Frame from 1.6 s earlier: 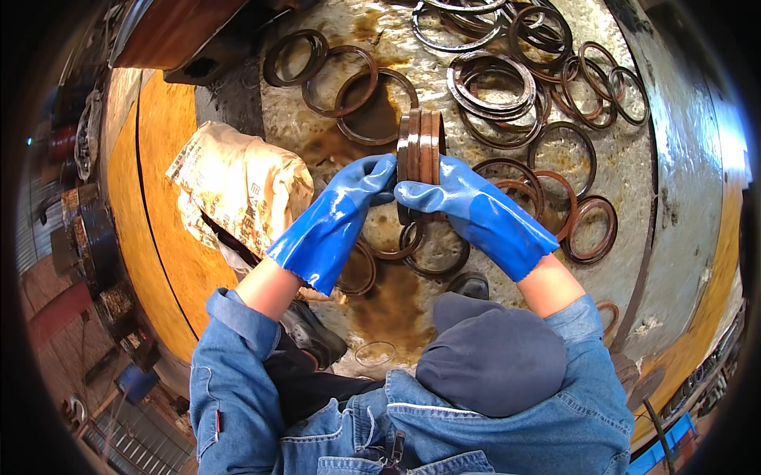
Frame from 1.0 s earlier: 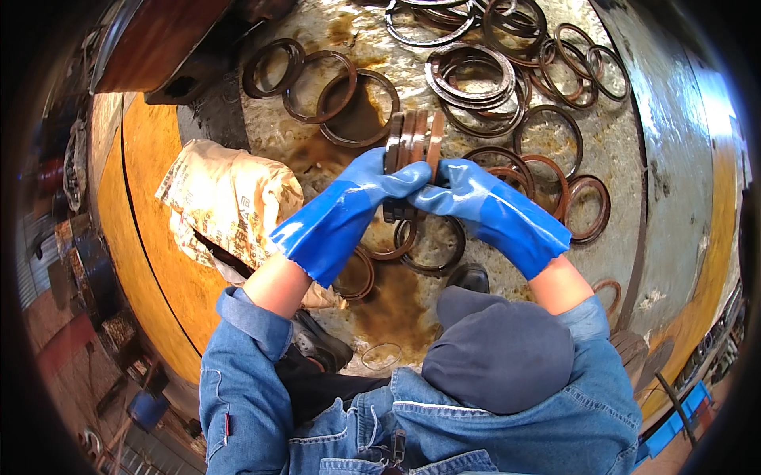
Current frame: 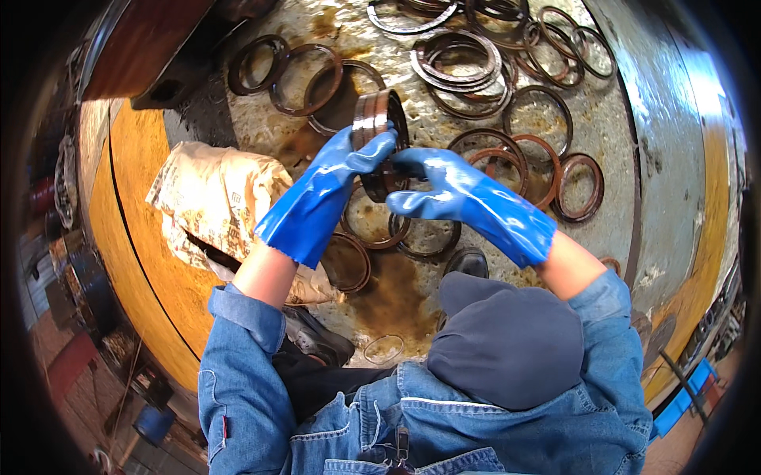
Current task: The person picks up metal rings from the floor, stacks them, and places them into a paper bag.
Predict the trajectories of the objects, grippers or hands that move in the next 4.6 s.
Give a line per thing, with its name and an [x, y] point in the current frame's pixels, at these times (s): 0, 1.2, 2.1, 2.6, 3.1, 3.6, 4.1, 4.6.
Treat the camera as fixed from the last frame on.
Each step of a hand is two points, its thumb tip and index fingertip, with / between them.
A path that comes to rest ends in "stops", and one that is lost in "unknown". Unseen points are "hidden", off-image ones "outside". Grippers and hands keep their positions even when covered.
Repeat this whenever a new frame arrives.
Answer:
printed paper bag: [220, 211] [241, 215] [220, 247] [218, 243] [216, 243] [218, 235] [219, 211] [252, 200]
stack of dark metal rings: [380, 142] [281, 193] [146, 312] [188, 248] [233, 214] [218, 199] [198, 195] hidden
bunch of brown and silver rings: [410, 12] [410, 12] [410, 12] [410, 12] [410, 12] [410, 12] [410, 12] outside
left hand: [389, 132]/[394, 129] [193, 249]/[169, 253] [227, 273]/[212, 267] [213, 283]/[229, 286] [203, 284]/[219, 278] [210, 287]/[221, 287] [221, 256]/[228, 269] [249, 228]/[246, 238]
right hand: [396, 200]/[392, 167] [376, 176]/[394, 175] [145, 312]/[156, 299] [188, 248]/[210, 234] [264, 238]/[264, 234] [243, 212]/[240, 210] [216, 189]/[221, 174] [418, 1]/outside

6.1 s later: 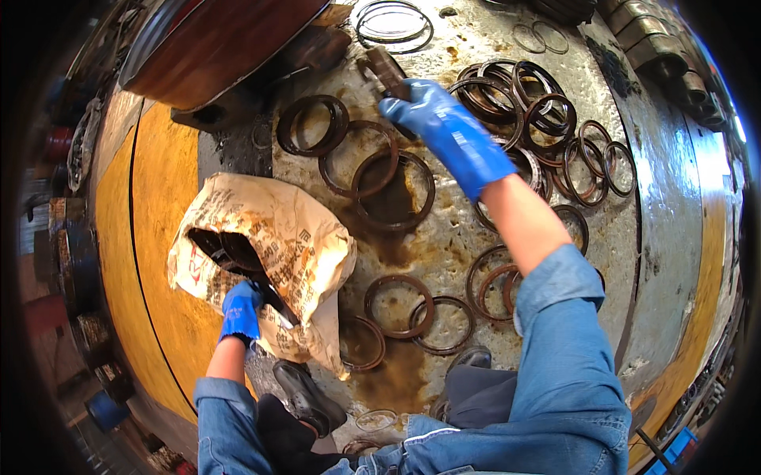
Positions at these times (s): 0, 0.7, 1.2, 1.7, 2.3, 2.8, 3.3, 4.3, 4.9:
printed paper bag: [264, 261] [273, 254] [274, 270] [273, 275] [256, 269] [249, 279] [255, 264] [261, 259] [260, 267]
bunch of brown and silver rings: [388, 85] [468, 256] [473, 268] [464, 267] [211, 308] [239, 292] [232, 296] hidden hidden
thick stack of brown and silver rings: hidden hidden hidden hidden hidden hidden hidden [455, 108] [513, 83]
left hand: [259, 288]/[253, 292] [262, 268]/[255, 272] [218, 257]/[219, 269] [209, 272]/[200, 282] [237, 335]/[244, 325] [220, 341]/[236, 352] [228, 328]/[235, 336] [247, 304]/[243, 302] [247, 304]/[243, 308]
right hand: [383, 103]/[391, 104] [468, 238]/[461, 225] [471, 249]/[461, 239] [456, 252]/[445, 235] [269, 337]/[254, 331] [292, 302]/[287, 297] [273, 288]/[267, 273] [438, 143]/[435, 140] [508, 101]/[523, 97]

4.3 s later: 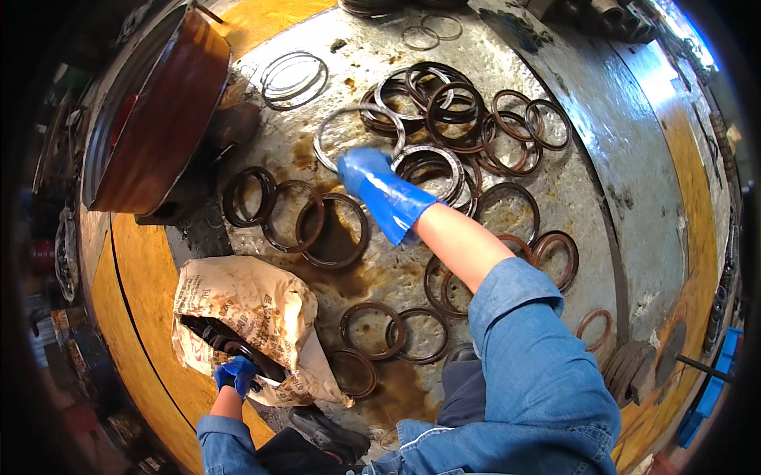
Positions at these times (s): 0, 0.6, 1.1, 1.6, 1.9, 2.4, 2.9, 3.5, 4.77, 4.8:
thick stack of brown and silver rings: [360, 140] [406, 93] [394, 103] [386, 145] [419, 114] [418, 95] [413, 99] [446, 132] [391, 292] [390, 290]
left hand: [249, 369]/[246, 368] [246, 368]/[245, 373] [246, 369]/[248, 375] [248, 366]/[246, 371] [247, 366]/[246, 370] [250, 370]/[250, 373] [255, 361]/[253, 368] [183, 307]/[199, 304] [387, 283]/[399, 271] [385, 282]/[398, 270]
right hand: [355, 178]/[353, 175] [407, 112]/[421, 102] [400, 137]/[395, 129] [386, 180]/[389, 168] [426, 106]/[417, 94] [427, 119]/[424, 112] [413, 134]/[410, 125] [453, 104]/[446, 94] [408, 305]/[395, 287] [410, 304]/[396, 288]

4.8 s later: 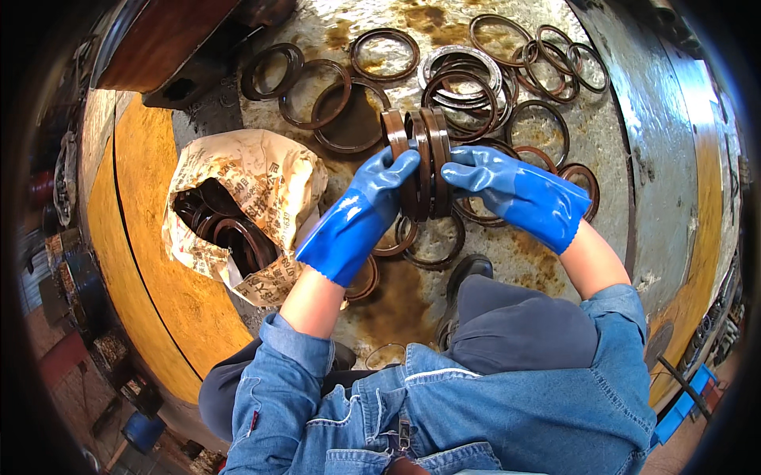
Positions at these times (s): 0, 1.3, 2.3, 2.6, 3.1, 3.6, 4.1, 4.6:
printed paper bag: [244, 214] [244, 214] [244, 214] [244, 214] [244, 214] [245, 230] [241, 215] [247, 216]
thick stack of brown and silver rings: [417, 162] [427, 152] [479, 202] [527, 167] [396, 163] [84, 329] [170, 292] [199, 260]
reddish-brown metal ring: [394, 140] [387, 149] [607, 316] stops
left hand: [414, 150]/[427, 147] [402, 138]/[417, 141] [617, 181]/[639, 170] [283, 56]/[294, 41] [158, 219]/[130, 214] [244, 259]/[215, 244] [226, 257]/[205, 245] [220, 261]/[206, 264]
right hand: [441, 172]/[424, 162] [414, 174]/[405, 154] [427, 202]/[424, 197] [414, 176]/[411, 175] [424, 132]/[416, 121] [175, 251]/[173, 238] [253, 292]/[246, 274] [282, 270]/[277, 258]

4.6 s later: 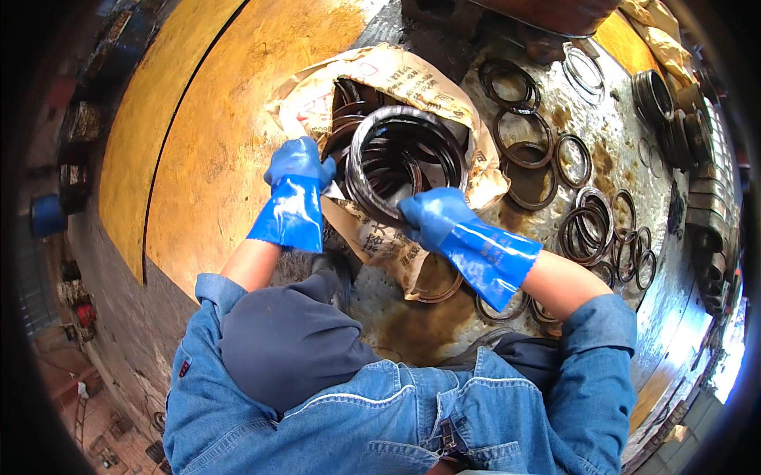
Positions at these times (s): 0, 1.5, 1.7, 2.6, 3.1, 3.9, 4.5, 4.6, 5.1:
printed paper bag: [386, 154] [380, 151] [376, 147] [396, 145] [394, 143] [467, 150] stops
thick stack of brown and silver rings: [404, 164] [430, 98] [430, 98] hidden hidden hidden hidden hidden hidden
stack of rusty brown rings: [587, 229] [587, 229] [587, 229] [587, 229] [587, 229] [598, 228] [544, 207] [542, 211] [533, 214]
brown metal ring: [623, 214] [623, 214] [623, 214] [623, 214] [623, 214] [623, 214] [624, 213] [616, 204] [588, 207]
shiny black metal ring: hidden hidden hidden hidden hidden [571, 206] [566, 181] stops
left hand: [325, 163]/[301, 151] [331, 143]/[326, 157] [290, 138]/[291, 145] [353, 150]/[343, 158] [349, 150]/[339, 161] [450, 82]/[433, 89] [572, 196]/[568, 204] [568, 204]/[565, 214] [561, 211]/[552, 216]
right hand: [404, 232]/[408, 218] [467, 112]/[479, 104] [444, 95]/[444, 87] [608, 237]/[609, 245] [596, 246]/[596, 247] [608, 234]/[602, 228] [604, 206]/[607, 201] [598, 211]/[604, 203] [572, 231]/[569, 226]

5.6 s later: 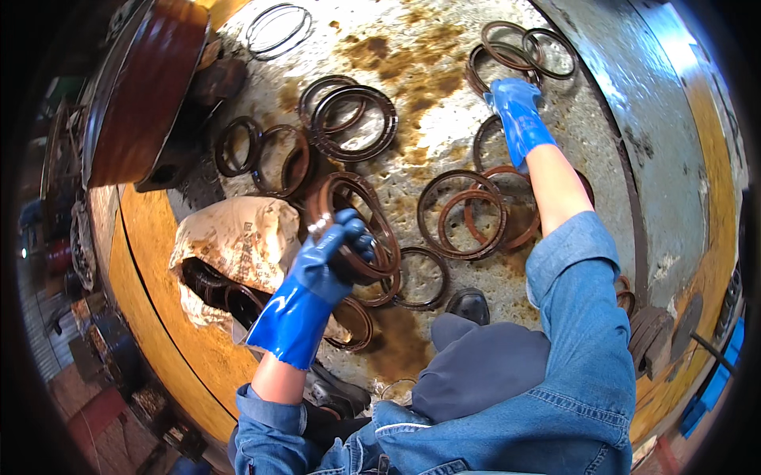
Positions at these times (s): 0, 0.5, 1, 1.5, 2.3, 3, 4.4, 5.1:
stack of rusty brown rings: [354, 228] [348, 227] [350, 236] [352, 233] [347, 227] [338, 218] stops
shiny black metal ring: [353, 122] [353, 122] [352, 122] [371, 132] [363, 167] [404, 196] stops
glossy brown metal ring: [502, 71] [398, 134] stops
large thin dark ring: [461, 214] [461, 214] [461, 214] [461, 214] [461, 214] [461, 214] [502, 209] [601, 222]
left hand: [336, 230]/[348, 215] [336, 220]/[355, 206] [327, 241]/[342, 221] [328, 225]/[345, 213] [326, 221]/[350, 208] [298, 214]/[321, 197] [304, 209]/[321, 196] [303, 204]/[320, 193]
right hand: [486, 96]/[495, 90] [395, 205]/[397, 196] [380, 152]/[373, 146] [379, 163]/[375, 160] [363, 211]/[366, 198] [540, 153]/[550, 156] [525, 201]/[530, 192] [574, 233]/[582, 224]

